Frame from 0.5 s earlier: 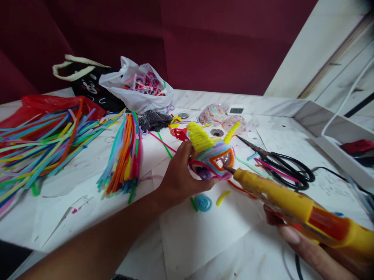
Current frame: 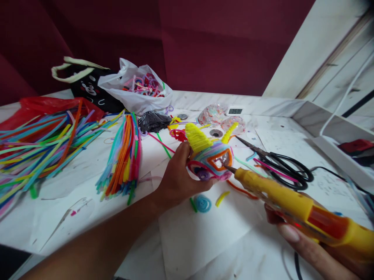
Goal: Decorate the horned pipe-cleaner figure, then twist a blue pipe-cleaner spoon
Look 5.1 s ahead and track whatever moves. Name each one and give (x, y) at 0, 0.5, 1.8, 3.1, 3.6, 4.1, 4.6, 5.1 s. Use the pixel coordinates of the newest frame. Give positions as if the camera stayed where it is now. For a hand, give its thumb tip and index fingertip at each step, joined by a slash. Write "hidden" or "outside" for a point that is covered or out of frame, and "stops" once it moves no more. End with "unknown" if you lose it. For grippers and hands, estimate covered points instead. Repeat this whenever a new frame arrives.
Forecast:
horned pipe-cleaner figure: (210, 157) (210, 158) (195, 141) (212, 162) stops
pink pipe cleaner: (276, 171) (276, 171) (264, 164) (253, 166) (229, 173) (220, 173) (218, 172) (218, 171)
left hand: (217, 180)/(202, 153) (217, 179)/(202, 150) (208, 160)/(188, 141) (221, 188)/(207, 152) (221, 194)/(208, 157) (219, 192)/(208, 155) stops

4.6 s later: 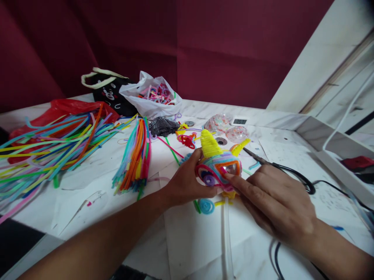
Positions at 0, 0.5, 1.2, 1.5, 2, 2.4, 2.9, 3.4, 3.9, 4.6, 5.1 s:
pink pipe cleaner: (224, 173) (224, 172) (222, 175) (221, 176) (219, 179) (218, 178) (219, 179) (219, 179) (220, 181) (221, 183) (234, 185)
left hand: (224, 193)/(214, 159) (224, 191)/(215, 157) (219, 172)/(220, 155) (221, 172)/(220, 152) (219, 174)/(217, 157) (216, 173)/(213, 156) (217, 172)/(213, 155) (218, 173)/(215, 154) (220, 176)/(215, 161) stops
right hand: (240, 188)/(226, 181) (239, 189)/(226, 177) (236, 194)/(225, 179) (232, 195)/(223, 181) (230, 198)/(219, 182) (230, 198)/(221, 183) (234, 196)/(223, 182) (234, 193)/(221, 183) (233, 192)/(220, 184) (231, 190)/(225, 190) (232, 187)/(231, 189)

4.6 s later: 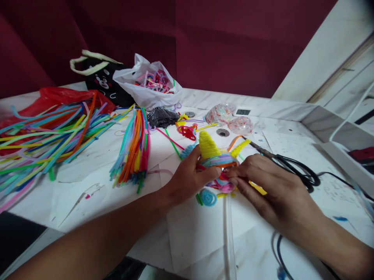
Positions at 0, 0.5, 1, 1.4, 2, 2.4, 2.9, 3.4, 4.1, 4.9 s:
pink pipe cleaner: (226, 175) (240, 178) (241, 177) (241, 177) (245, 175) (240, 174) (250, 172) (250, 173) (245, 172) (236, 172)
right hand: (236, 182)/(230, 182) (238, 179)/(236, 181) (238, 179)/(237, 182) (236, 179)/(235, 183) (241, 179)/(243, 178) (242, 174)/(247, 180) (240, 173)/(246, 181) (239, 172)/(245, 180) (233, 172)/(251, 181) (230, 177)/(244, 181)

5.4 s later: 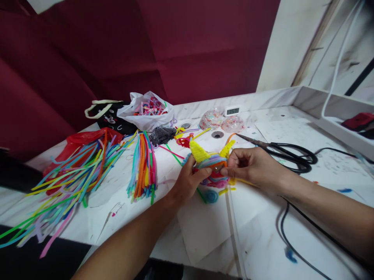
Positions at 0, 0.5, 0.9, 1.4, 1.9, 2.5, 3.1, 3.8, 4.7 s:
horned pipe-cleaner figure: (213, 167) (212, 166) (212, 166) (211, 166) (209, 166) (208, 165) (208, 164) (207, 164) (203, 162)
left hand: (212, 168)/(209, 153) (211, 168)/(209, 152) (218, 172)/(211, 156) (220, 174)/(209, 156) (219, 174)/(206, 156) (223, 176)/(209, 156) (221, 174)/(201, 155) (220, 176)/(199, 153) (213, 167)/(197, 151)
right hand: (220, 176)/(233, 172) (219, 176)/(232, 172) (219, 175)/(232, 173) (218, 177)/(233, 174) (221, 178)/(230, 176) (225, 176)/(230, 175) (220, 174)/(228, 176) (219, 179)/(225, 179) (249, 186)/(241, 186)

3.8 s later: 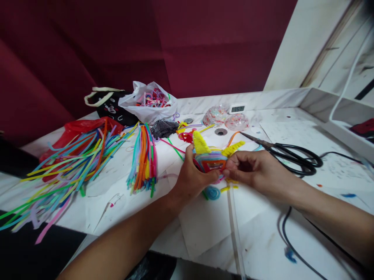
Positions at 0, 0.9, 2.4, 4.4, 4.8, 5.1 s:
horned pipe-cleaner figure: (211, 160) (208, 157) (197, 150) (204, 153) stops
yellow hot glue gun: (233, 180) (233, 180) (290, 135) (293, 165) (292, 169) (290, 169)
pink pipe cleaner: (224, 166) (228, 168) (215, 154) (222, 160) (221, 162) (220, 162)
short orange pipe cleaner: hidden (246, 170) (265, 130) (233, 174) stops
left hand: (224, 172)/(203, 148) (218, 164)/(201, 146) (204, 153)/(190, 141) (215, 162)/(198, 143) stops
right hand: (224, 175)/(230, 177) (256, 184)/(247, 184) (287, 145)/(286, 144) (303, 190)/(284, 178) (297, 192)/(280, 179) (296, 194)/(278, 180)

